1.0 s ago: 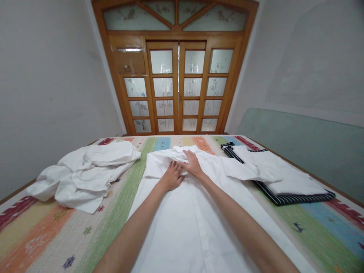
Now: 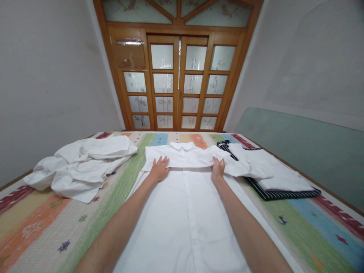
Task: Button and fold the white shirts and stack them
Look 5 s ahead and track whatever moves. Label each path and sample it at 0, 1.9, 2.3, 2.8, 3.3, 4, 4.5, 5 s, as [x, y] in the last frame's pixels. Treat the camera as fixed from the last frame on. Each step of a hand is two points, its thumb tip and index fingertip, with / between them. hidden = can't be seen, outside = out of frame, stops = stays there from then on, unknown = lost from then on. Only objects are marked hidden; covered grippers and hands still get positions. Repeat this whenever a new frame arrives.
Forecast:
left hand: [168, 168]/[169, 160] [162, 160]/[160, 160] [174, 161]/[172, 155] [174, 161]/[172, 155] [173, 161]/[171, 155] [173, 161]/[169, 154] [178, 163]/[171, 154] [178, 162]/[171, 154]
right hand: [213, 157]/[214, 154] [216, 163]/[221, 157] [220, 162]/[225, 159] [216, 152]/[217, 150] [194, 155]/[197, 157] [199, 154]/[201, 155] [210, 153]/[215, 156] [219, 155]/[215, 152]

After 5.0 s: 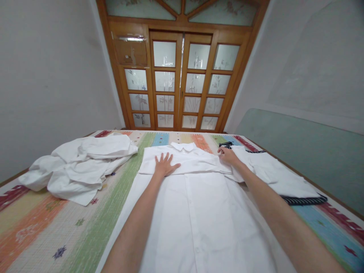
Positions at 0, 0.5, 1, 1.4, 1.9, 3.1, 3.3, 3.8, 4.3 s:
white button-up collared shirt: [189, 197] [188, 197] [187, 196] [180, 195] stops
left hand: [179, 164]/[172, 155] [179, 164]/[172, 155] [172, 162]/[166, 155] [165, 161]/[160, 154] stops
right hand: [221, 157]/[217, 154] [218, 155]/[217, 156] [217, 156]/[214, 157] [221, 154]/[219, 153] [213, 154]/[212, 155] [205, 152]/[207, 152] [206, 156]/[204, 154] [203, 154]/[201, 155] [205, 150]/[206, 146]

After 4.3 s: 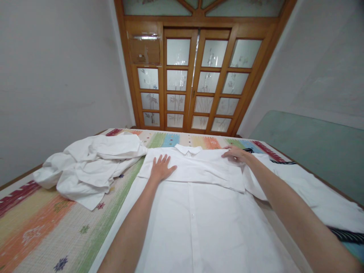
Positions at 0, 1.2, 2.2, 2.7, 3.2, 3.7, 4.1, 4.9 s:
right hand: [220, 157]/[222, 152] [212, 157]/[214, 152] [207, 153]/[207, 154] [209, 150]/[208, 150] [205, 149]/[205, 150] unknown

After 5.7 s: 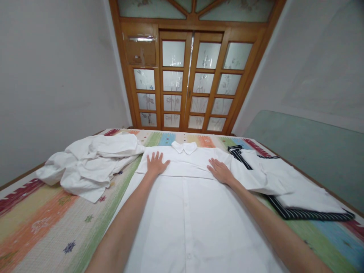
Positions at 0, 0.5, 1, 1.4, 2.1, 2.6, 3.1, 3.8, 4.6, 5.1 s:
white button-up collared shirt: [186, 199] [185, 197] [184, 195] [185, 194] [184, 195] [185, 199] [185, 201] [185, 202] [185, 202] [187, 208]
left hand: [168, 160]/[161, 154] [151, 154]/[144, 150] [149, 151]/[151, 149] [149, 148]/[149, 149] [152, 150]/[154, 148] [179, 166]/[176, 159] [164, 162]/[159, 155] unknown
right hand: [209, 167]/[209, 161] [208, 168]/[209, 162] [213, 162]/[212, 163] [212, 156]/[214, 160] [200, 165]/[198, 160] [202, 176]/[198, 168] [209, 180]/[205, 172] [249, 168]/[248, 169] [290, 139]/[288, 140] [249, 110]/[245, 115]

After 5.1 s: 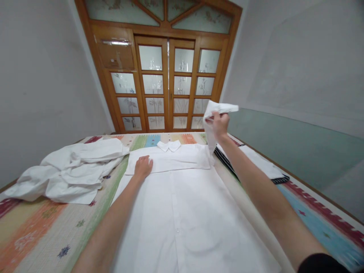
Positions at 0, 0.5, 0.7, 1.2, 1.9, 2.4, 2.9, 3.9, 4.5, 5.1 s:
white button-up collared shirt: [174, 196] [174, 196] [175, 197] [174, 197] [175, 196] [174, 194] [173, 189] [173, 188] [173, 189] [175, 190]
left hand: [152, 161]/[151, 157] [158, 155]/[149, 153] [152, 158]/[149, 156] [143, 161]/[139, 157] [139, 159]/[136, 156] [136, 164]/[134, 155] [158, 167]/[156, 162] stops
right hand: [212, 110]/[211, 113] [167, 163]/[164, 157] [187, 169]/[181, 160] [198, 166]/[197, 165] [207, 165]/[200, 163] [208, 162]/[204, 162] [204, 146]/[201, 144] [204, 140]/[202, 138] [191, 152]/[196, 148] [192, 156]/[196, 151]

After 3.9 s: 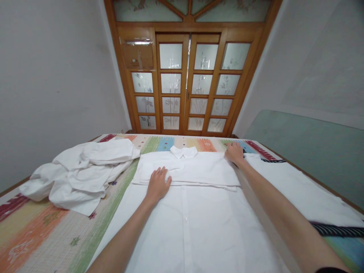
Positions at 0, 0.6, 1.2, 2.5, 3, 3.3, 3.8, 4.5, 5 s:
white button-up collared shirt: [185, 206] [185, 207] [187, 209] [187, 213] [186, 212] [186, 209] [186, 210] [185, 212] [184, 202]
left hand: [170, 178]/[168, 171] [170, 178]/[168, 171] [169, 177]/[166, 170] [143, 169]/[140, 161] [146, 171]/[149, 165] [156, 172]/[156, 168] [157, 172]/[157, 167] [158, 176]/[157, 169] [159, 177]/[157, 169]
right hand: [228, 150]/[225, 147] [210, 163]/[216, 158] [211, 168]/[216, 162] [227, 184]/[228, 174] [227, 179]/[227, 173] [216, 167]/[222, 162] [217, 168]/[223, 163] [209, 177]/[212, 169] [175, 161]/[176, 155]

